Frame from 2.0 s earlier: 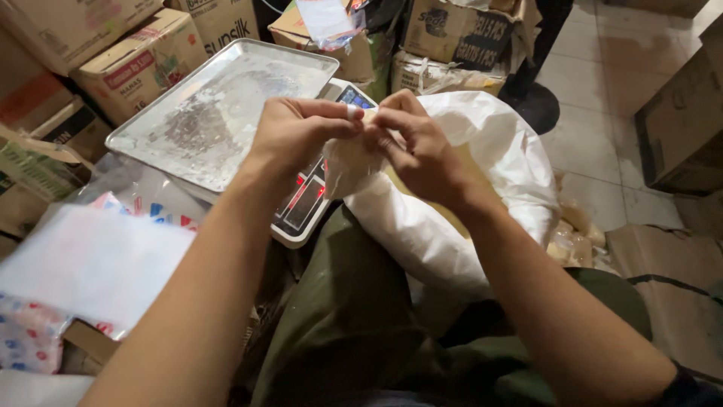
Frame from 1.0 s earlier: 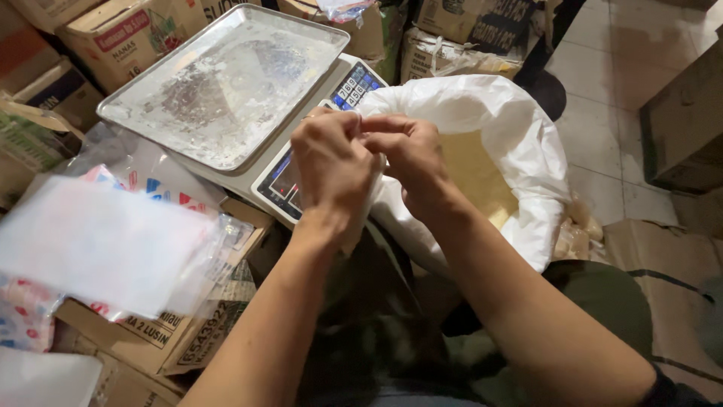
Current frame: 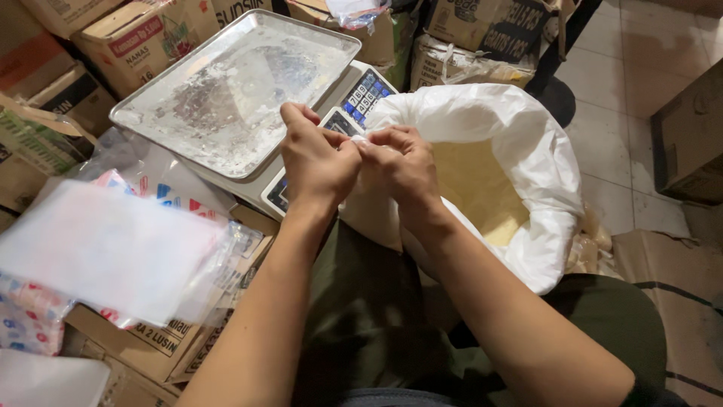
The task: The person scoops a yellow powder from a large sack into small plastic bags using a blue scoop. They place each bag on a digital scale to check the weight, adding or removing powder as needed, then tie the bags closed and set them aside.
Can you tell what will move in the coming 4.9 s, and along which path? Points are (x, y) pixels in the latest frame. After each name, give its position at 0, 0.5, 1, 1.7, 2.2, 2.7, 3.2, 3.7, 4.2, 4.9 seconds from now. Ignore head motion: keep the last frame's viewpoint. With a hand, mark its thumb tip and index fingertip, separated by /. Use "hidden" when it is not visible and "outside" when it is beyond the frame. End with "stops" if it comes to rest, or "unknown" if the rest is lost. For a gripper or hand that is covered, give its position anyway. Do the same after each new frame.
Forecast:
knotted plastic bag of yellow powder: (371, 203) (375, 193) (378, 194) (378, 198) (385, 213) (388, 207) (386, 205) (379, 187) (394, 185) (584, 218)
left hand: (345, 136)/(312, 117) (356, 136)/(360, 130) (378, 131)/(373, 135) (384, 133)/(389, 109) (395, 147)/(386, 134) (384, 162)/(385, 156) (377, 158)/(382, 149) (340, 176)/(349, 169) (366, 168)/(368, 174) (575, 170)/(550, 175)
right hand: (363, 144)/(365, 146) (382, 138)/(370, 133) (385, 147)/(387, 133) (397, 146)/(395, 144) (395, 129)/(399, 141) (401, 128)/(398, 163) (407, 120)/(404, 148) (383, 212)/(400, 147) (388, 199)/(400, 164) (616, 207)/(570, 195)

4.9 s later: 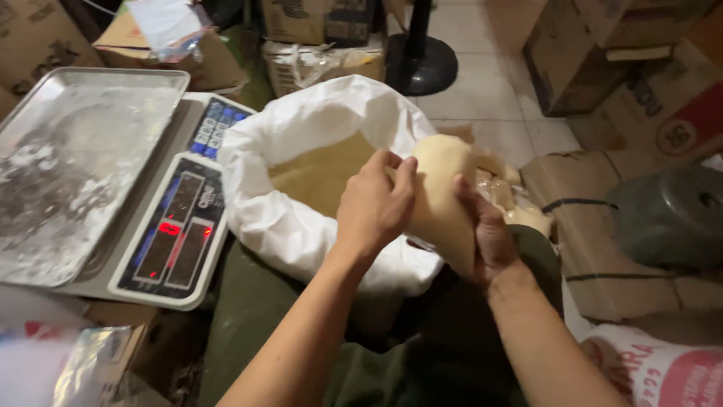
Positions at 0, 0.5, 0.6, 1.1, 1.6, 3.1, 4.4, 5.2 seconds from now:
knotted plastic bag of yellow powder: (443, 198) (517, 198) (513, 202) hidden hidden hidden hidden hidden
left hand: (412, 159)/(401, 167) (486, 200)/(477, 193) (487, 206)/(480, 198) (485, 219)/(482, 210) (492, 207)/(486, 193) (469, 216)/(457, 197) (100, 335)/(86, 313) (46, 384)/(50, 386)
right hand: (464, 179)/(431, 175) (536, 190)/(514, 189) (525, 192)/(506, 192) (488, 213)/(476, 211) (468, 214)/(454, 214) (494, 197)/(490, 199) (139, 314)/(137, 290) (151, 340)/(149, 332)

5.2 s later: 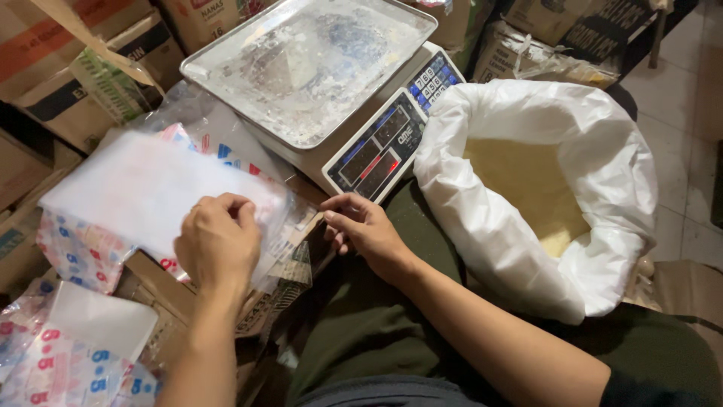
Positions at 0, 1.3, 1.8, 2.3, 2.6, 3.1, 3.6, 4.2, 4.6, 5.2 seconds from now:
open clear plastic bag: (269, 232) (320, 214) (338, 222) (405, 187) (412, 153) (457, 180) (485, 162) (491, 157) (483, 157) (470, 167)
left hand: (247, 205)/(246, 207) (294, 204)/(307, 202) (317, 184)/(327, 189) (420, 181)/(386, 164) (398, 159)/(399, 135) (440, 171)/(464, 153) (463, 152)/(473, 128) (476, 132)/(480, 112) (463, 140)/(471, 126) (454, 141)/(458, 127)
right hand: (327, 216)/(321, 209) (357, 207)/(369, 203) (376, 196)/(376, 186) (458, 156)/(457, 141) (441, 163)/(428, 156) (470, 170)/(460, 149) (528, 182)/(527, 179) (488, 177)/(518, 155) (471, 192)/(492, 169) (461, 202)/(476, 183)

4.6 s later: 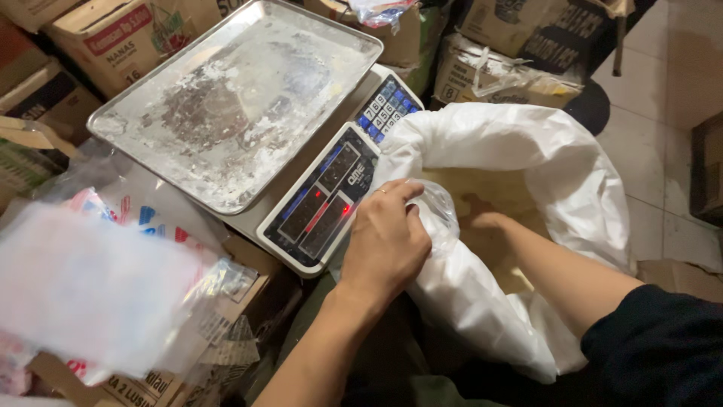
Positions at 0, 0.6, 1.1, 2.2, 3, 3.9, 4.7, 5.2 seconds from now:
open clear plastic bag: (435, 226) (423, 235) (428, 236) (422, 258) (418, 266) (418, 260) (475, 241) (501, 240)
translucent plastic scoop cup: hidden hidden hidden hidden hidden (504, 198) (620, 178) (639, 186)
left hand: (410, 209)/(419, 187) (400, 208)/(406, 187) (406, 209)/(412, 187) (414, 207)/(417, 190) (417, 211)/(421, 192) (430, 204)/(439, 180) (537, 176)/(546, 185) (549, 186)/(563, 192)
right hand: (444, 223)/(465, 193) (434, 235)/(449, 211) (474, 210)/(506, 190) (439, 253)/(438, 223) (477, 251)/(465, 246) (549, 223)/(525, 183) (650, 139)/(661, 127) (640, 151)/(693, 118)

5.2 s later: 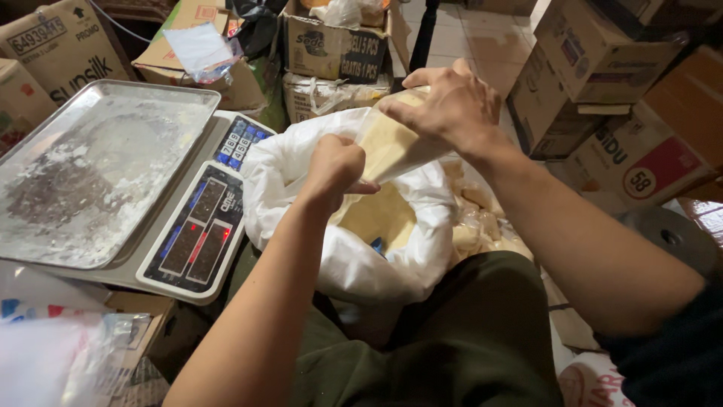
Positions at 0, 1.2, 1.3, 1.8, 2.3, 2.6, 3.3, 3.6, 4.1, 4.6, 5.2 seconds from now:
open clear plastic bag: (342, 209) (360, 195) (361, 193) (359, 195) (358, 193) (360, 193) (359, 192) (347, 192) (335, 205) (337, 203) (345, 214)
translucent plastic scoop cup: (401, 136) (406, 92) (405, 89) (398, 83) (382, 78) (376, 80) (410, 70) (439, 71) (409, 145) hidden hidden
left hand: (353, 157)/(369, 158) (358, 127)/(373, 107) (355, 126)/(366, 105) (348, 127)/(358, 97) (343, 128)/(354, 94) (341, 127)/(354, 91) (337, 135)/(350, 93) (320, 150)/(331, 101) (299, 164)/(311, 120) (302, 162)/(309, 120) (314, 183)/(321, 152)
right hand: (383, 113)/(410, 84) (377, 68)/(410, 26) (376, 62)/(410, 23) (365, 53)/(403, 17) (340, 42)/(382, 15) (335, 52)/(393, 37) (384, 26)/outside (433, 31)/(449, 38) (387, 124)/(425, 118) (365, 117)/(361, 146) (359, 160)/(364, 140)

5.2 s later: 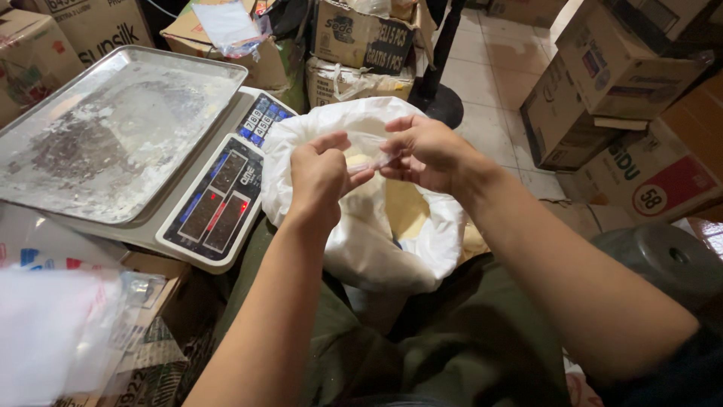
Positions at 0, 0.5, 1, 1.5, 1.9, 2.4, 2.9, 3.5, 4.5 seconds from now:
open clear plastic bag: (364, 198) (368, 199) (367, 191) (360, 153) (281, 102) (124, 48) (85, 37) (97, 67) (102, 119)
left hand: (338, 164)/(345, 135) (348, 169)/(343, 167) (363, 137)/(367, 136) (335, 85)/(346, 82) outside outside outside (28, 15)/(37, 20) (62, 95)/(66, 97)
right hand: (383, 146)/(389, 128) (389, 156)/(393, 136) (399, 162)/(414, 145) (395, 92)/(395, 71) outside outside outside outside (120, 70)/(106, 71)

